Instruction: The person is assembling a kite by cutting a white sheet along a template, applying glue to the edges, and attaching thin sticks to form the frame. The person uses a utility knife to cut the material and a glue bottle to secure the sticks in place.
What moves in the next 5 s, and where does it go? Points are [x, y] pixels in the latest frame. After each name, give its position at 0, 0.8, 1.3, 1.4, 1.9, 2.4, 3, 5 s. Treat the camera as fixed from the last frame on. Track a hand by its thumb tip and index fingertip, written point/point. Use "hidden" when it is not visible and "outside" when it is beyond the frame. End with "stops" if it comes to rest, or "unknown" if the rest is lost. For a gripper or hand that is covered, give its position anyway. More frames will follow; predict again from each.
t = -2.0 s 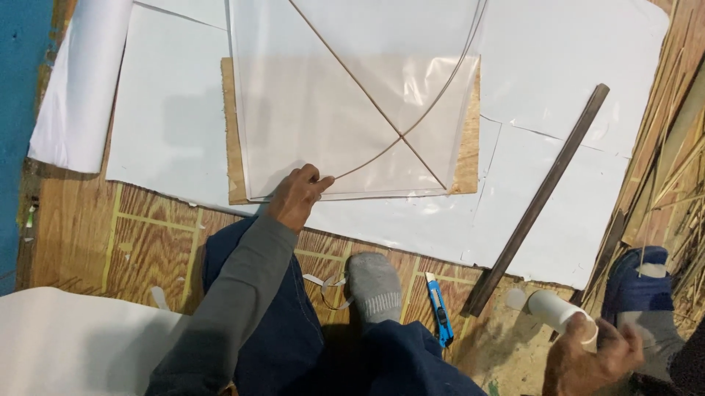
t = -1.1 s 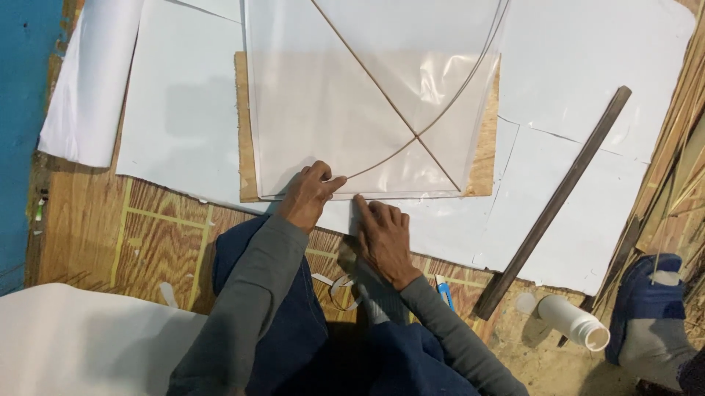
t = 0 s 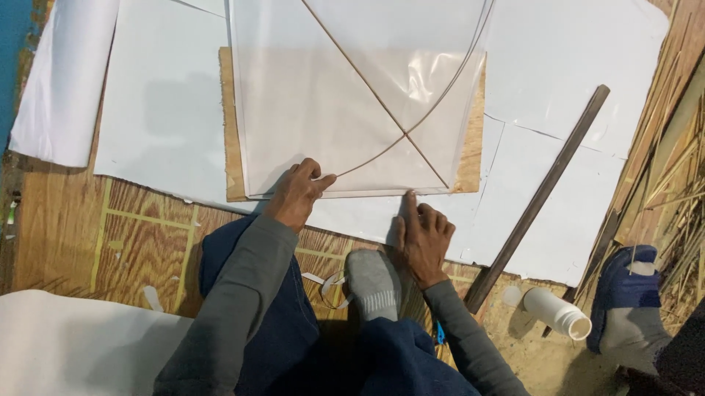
translucent white kite with crossed sticks: [355, 84] [356, 84] [352, 83] [352, 84] [355, 85] [354, 84] [353, 83] [380, 56]
left hand: [324, 189]/[323, 177] [325, 183]/[324, 173] [326, 187]/[328, 175] [324, 186]/[324, 173] [323, 184]/[322, 174] [325, 186]/[324, 175] [325, 184]/[329, 176] [345, 173]/[339, 176]
right hand: [400, 219]/[408, 193] [333, 227]/[335, 198] [418, 216]/[427, 191] [431, 216]/[442, 192] [357, 219]/[364, 191] [381, 219]/[384, 192] [380, 216]/[384, 189] [547, 313]/[601, 317]

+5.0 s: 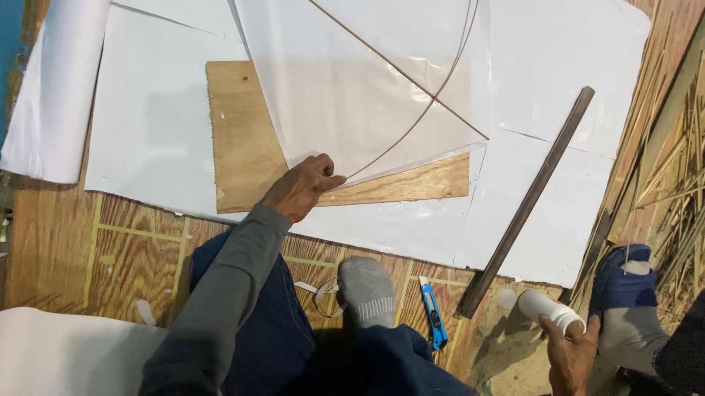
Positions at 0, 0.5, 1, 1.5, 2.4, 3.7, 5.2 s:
left hand: [334, 182]/[328, 184] [314, 180]/[341, 183] [331, 178]/[340, 176] stops
right hand: [541, 315]/[595, 317] [522, 287]/[537, 278] [369, 199]/[368, 175] [328, 221]/[319, 194] [356, 198]/[358, 177] [302, 227]/[301, 208] [335, 209]/[339, 188]

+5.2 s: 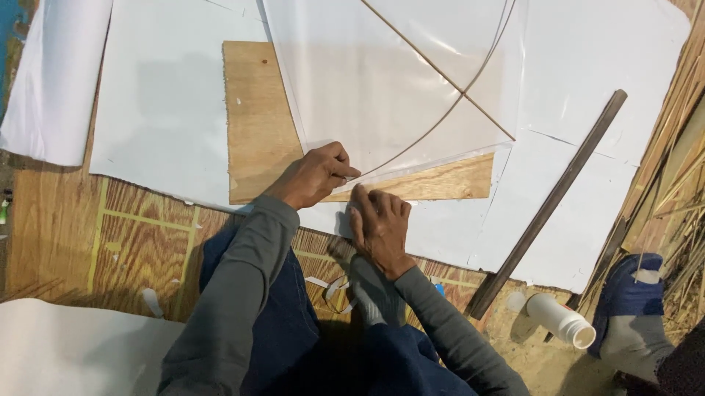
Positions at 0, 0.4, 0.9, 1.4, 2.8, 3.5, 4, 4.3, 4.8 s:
left hand: [345, 176]/[356, 174] [344, 177]/[357, 175] [344, 177]/[356, 176] [343, 177]/[356, 174] [344, 178]/[358, 175] [343, 178]/[357, 176] [343, 181]/[356, 175] [354, 178]/[364, 168] [376, 180]/[376, 150]
right hand: [354, 208]/[358, 186] [344, 214]/[343, 194] [320, 222]/[320, 203] [437, 182]/[441, 162] [377, 199]/[378, 178] [359, 207]/[357, 184] [487, 172]/[493, 153] [534, 155]/[546, 139] [510, 152]/[521, 138]

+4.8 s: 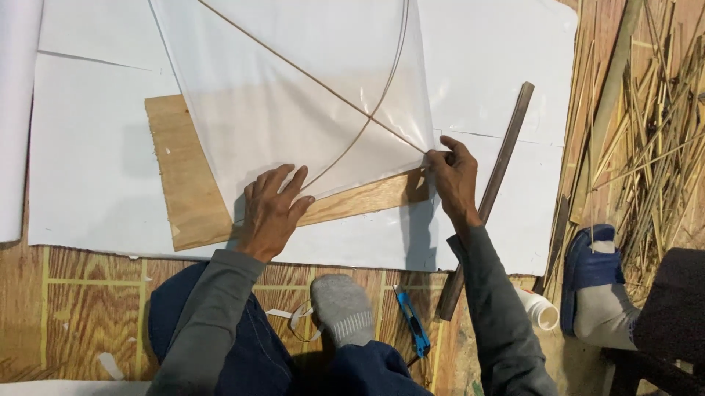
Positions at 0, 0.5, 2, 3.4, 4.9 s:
translucent white kite with crossed sticks: [300, 86] [287, 107] [284, 119] [284, 121] [301, 87]
left hand: [311, 202]/[307, 173] [337, 221]/[335, 179] [332, 216]/[335, 194] [322, 218]/[331, 196] [312, 208]/[305, 197]
right hand: [433, 154]/[442, 139] [408, 196]/[423, 175] [395, 207]/[403, 183] [362, 162]/[371, 131] [350, 228]/[343, 199]

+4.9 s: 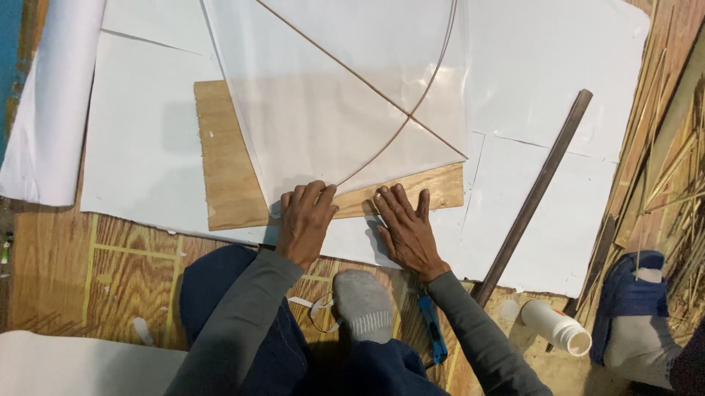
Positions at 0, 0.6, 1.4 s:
left hand: [341, 202]/[335, 191] [337, 200]/[332, 193] [324, 199]/[330, 187]
right hand: [376, 226]/[372, 197] [360, 228]/[351, 200] [387, 215]/[387, 182]

